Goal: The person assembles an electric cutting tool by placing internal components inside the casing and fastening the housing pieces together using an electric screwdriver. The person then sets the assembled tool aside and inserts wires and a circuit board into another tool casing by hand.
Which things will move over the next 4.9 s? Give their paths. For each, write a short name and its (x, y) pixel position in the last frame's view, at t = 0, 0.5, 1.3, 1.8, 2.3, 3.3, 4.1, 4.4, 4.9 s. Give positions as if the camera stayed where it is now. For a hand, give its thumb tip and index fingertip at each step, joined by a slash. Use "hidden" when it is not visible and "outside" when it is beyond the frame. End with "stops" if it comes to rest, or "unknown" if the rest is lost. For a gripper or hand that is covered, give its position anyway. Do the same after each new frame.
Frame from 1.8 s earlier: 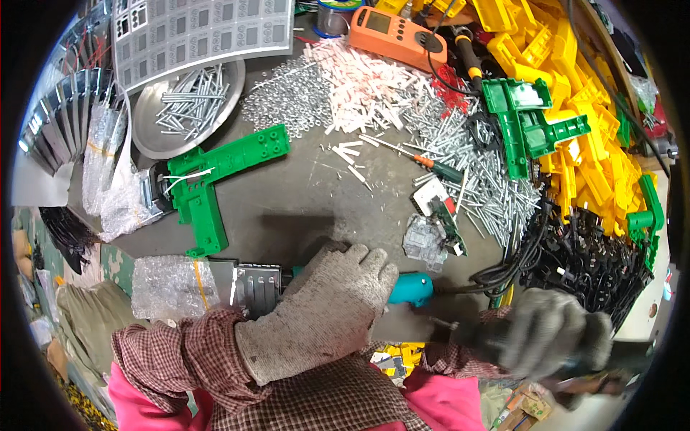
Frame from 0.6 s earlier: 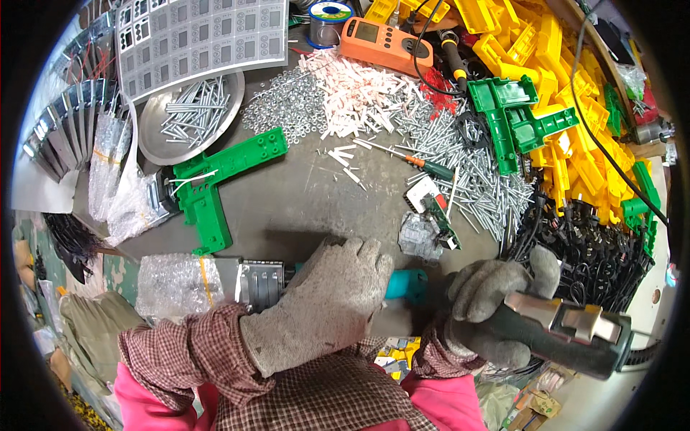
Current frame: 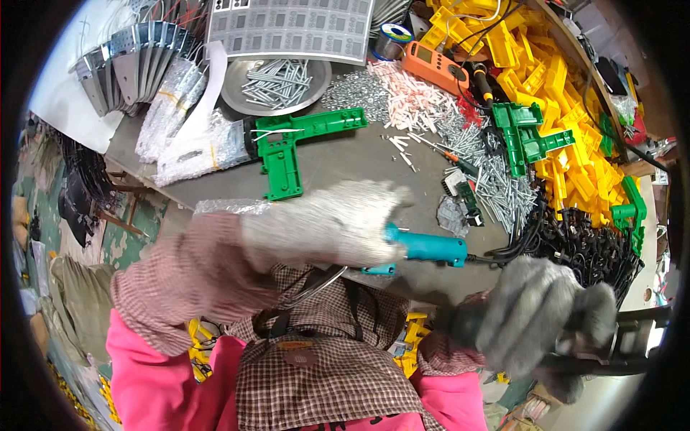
teal electric tool with bubble-wrapped metal plate: (361, 244) (369, 235) (368, 241) (366, 243) (365, 243) (355, 244) (347, 246) (359, 249) (354, 236)
dark corded electric screwdriver: (571, 343) (439, 324) (520, 307) (589, 249) (523, 176) (498, 249) (502, 246) (525, 243) (520, 236)
left hand: (404, 253)/(405, 203) (371, 253)/(377, 227) (369, 259)/(383, 210) (370, 258)/(390, 210) (369, 261)/(390, 209) (315, 259)/(332, 206) (325, 277)/(347, 218) (337, 270)/(356, 224) (352, 257)/(359, 225)
right hand: (581, 363)/(592, 251) (459, 367)/(424, 296) (466, 324)/(442, 301) (549, 304)/(518, 219) (475, 270)/(436, 217) (542, 264)/(542, 238) (538, 266)/(536, 241) (504, 186)/(489, 157) (415, 107)/(405, 90)

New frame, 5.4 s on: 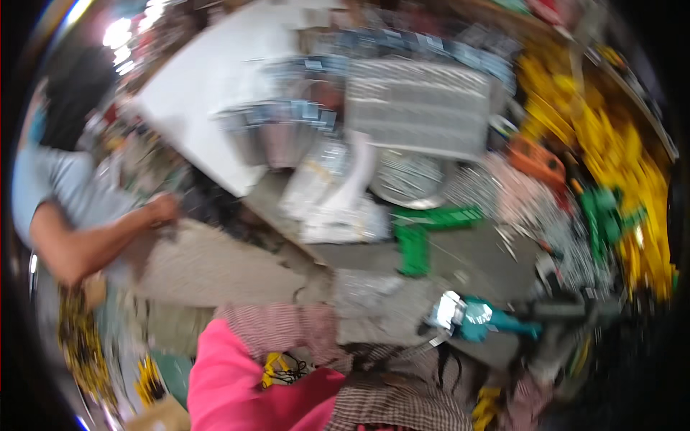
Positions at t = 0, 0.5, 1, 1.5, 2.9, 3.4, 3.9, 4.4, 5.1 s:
teal electric tool with bubble-wrapped metal plate: (458, 316) (451, 313) (451, 314) (454, 317) (455, 316) (459, 313) (461, 312) (468, 303) (469, 303)
dark corded electric screwdriver: (566, 310) (569, 339) (568, 335) (560, 329) (586, 358) (586, 358) (586, 358) (595, 351) (567, 341)
left hand: (443, 328)/(459, 284) (424, 329)/(456, 279) (427, 330)/(457, 282) (425, 336)/(459, 289) (394, 325)/(407, 298) (396, 319)/(418, 300) (424, 336)/(438, 286) (431, 327)/(447, 276) (438, 328)/(449, 274)
right hand: (588, 317)/(606, 295) (593, 349)/(599, 325) (596, 346)/(600, 325) (591, 343)/(588, 325) (506, 334)/(517, 308) (524, 296)/(522, 299) (544, 300)/(547, 295) (591, 361)/(607, 347) (620, 372)/(633, 272)

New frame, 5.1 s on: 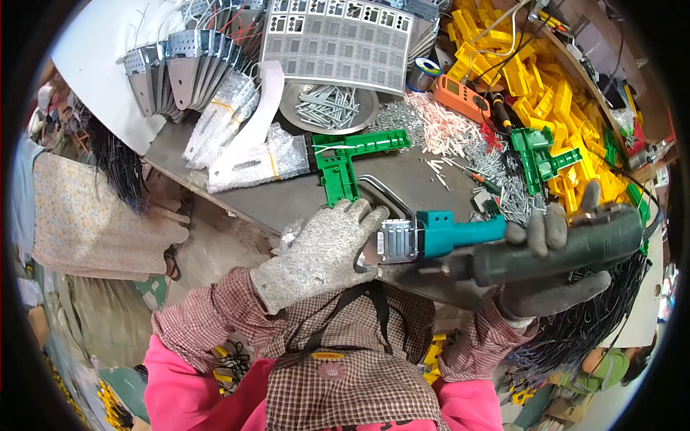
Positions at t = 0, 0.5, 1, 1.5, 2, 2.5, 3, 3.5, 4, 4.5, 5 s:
dark corded electric screwdriver: (544, 253) (490, 268) (467, 280) (431, 313) (438, 319) (510, 256) (560, 284) (551, 253) stops
left hand: (379, 271)/(380, 208) (374, 270)/(381, 210) (379, 269)/(382, 209) (376, 274)/(382, 214) (374, 274)/(382, 214) (377, 266)/(379, 211) (356, 280)/(373, 211) (365, 276)/(365, 212) (363, 278)/(370, 211) (364, 277)/(373, 209) (355, 278)/(366, 215)
right hand: (606, 281)/(590, 190) (566, 307)/(518, 238) (543, 291)/(501, 265) (432, 332)/(457, 255) (412, 301)/(441, 243) (471, 262)/(494, 203) (571, 275)/(559, 269) (446, 251)/(448, 217) (450, 257)/(452, 223) (451, 259)/(459, 229) (449, 263)/(455, 228)

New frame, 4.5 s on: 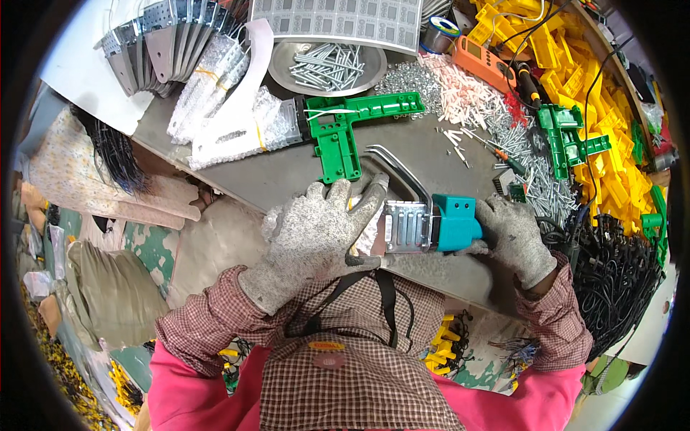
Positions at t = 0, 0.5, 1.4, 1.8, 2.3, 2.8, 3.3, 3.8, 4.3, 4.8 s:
teal electric tool with bubble-wrapped metal plate: (420, 226) (419, 225) (416, 219) (421, 222) (419, 215) (420, 208) (422, 203) (427, 227) stops
dark corded electric screwdriver: (571, 239) (571, 239) (571, 239) (576, 274) (556, 290) (527, 261) (519, 313) (503, 370) (461, 386) (546, 334)
left hand: (366, 262)/(379, 185) (356, 263)/(371, 191) (367, 260)/(367, 179) (370, 252)/(387, 183) (388, 254)/(396, 185) (385, 247)/(397, 191) (392, 226)/(408, 177) (398, 232)/(393, 231) (381, 239)/(390, 220) (393, 252)/(399, 202)
right hand: (466, 245)/(476, 212) (463, 250)/(472, 210) (466, 239)/(477, 201) (565, 290)/(581, 271) (611, 352)/(605, 203) (583, 304)/(549, 190) (494, 267)/(446, 143) (478, 385)/(483, 299) (438, 418)/(467, 354) (574, 364)/(555, 299)

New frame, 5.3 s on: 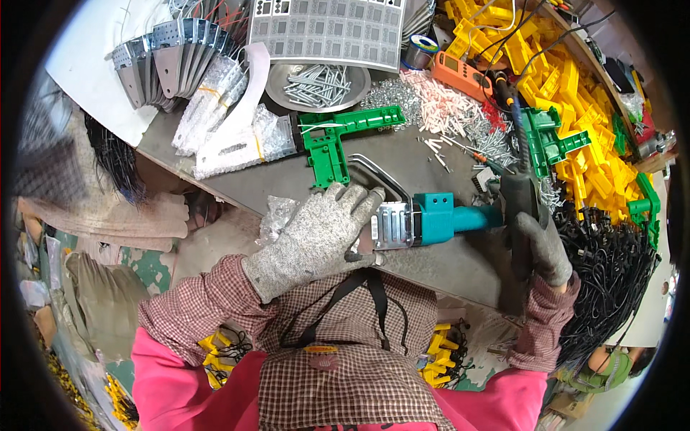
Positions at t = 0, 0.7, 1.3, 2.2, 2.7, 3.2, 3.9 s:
dark corded electric screwdriver: (521, 221) (517, 232) (552, 267) (481, 326) (454, 344) (444, 358) (579, 245)
left hand: (374, 261)/(376, 195) (375, 259)/(382, 194) (379, 251)/(379, 190) (369, 245)/(367, 233) (371, 255)/(378, 235) (373, 242)/(376, 226) (366, 256)/(371, 190)
right hand: (522, 216)/(509, 195) (520, 220)/(507, 221) (621, 273)/(597, 203) (466, 409)/(482, 306) (435, 419)/(456, 320) (420, 362)/(428, 323) (557, 286)/(579, 253)

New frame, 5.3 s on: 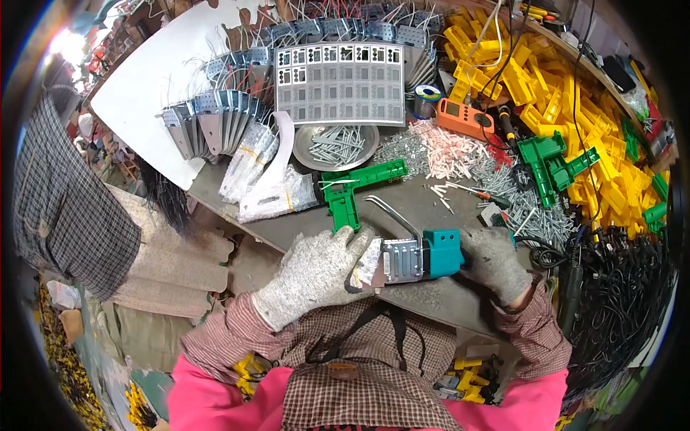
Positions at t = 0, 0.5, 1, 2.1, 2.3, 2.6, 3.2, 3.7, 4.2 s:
teal electric tool with bubble-wrapped metal plate: (413, 259) (408, 265) (415, 254) (595, 200) (527, 205) (504, 204) (528, 194) (532, 193) (519, 198)
dark corded electric screwdriver: (571, 293) (571, 293) (575, 284) (585, 333) stops
left hand: (366, 295)/(363, 231) (358, 292)/(364, 235) (380, 291)/(387, 229) (614, 140)/outside (538, 163)/(501, 52) (480, 136)/(518, 103) (472, 89)/(500, 30) (494, 144)/(569, 86) (506, 119)/(522, 92)
right hand: (454, 266)/(460, 245) (451, 267)/(451, 246) (559, 314)/(584, 286) (489, 333)/(497, 274) (442, 316)/(451, 275) (431, 308)/(442, 271) (433, 317)/(437, 272) (443, 309)/(443, 272) (430, 317)/(436, 278)

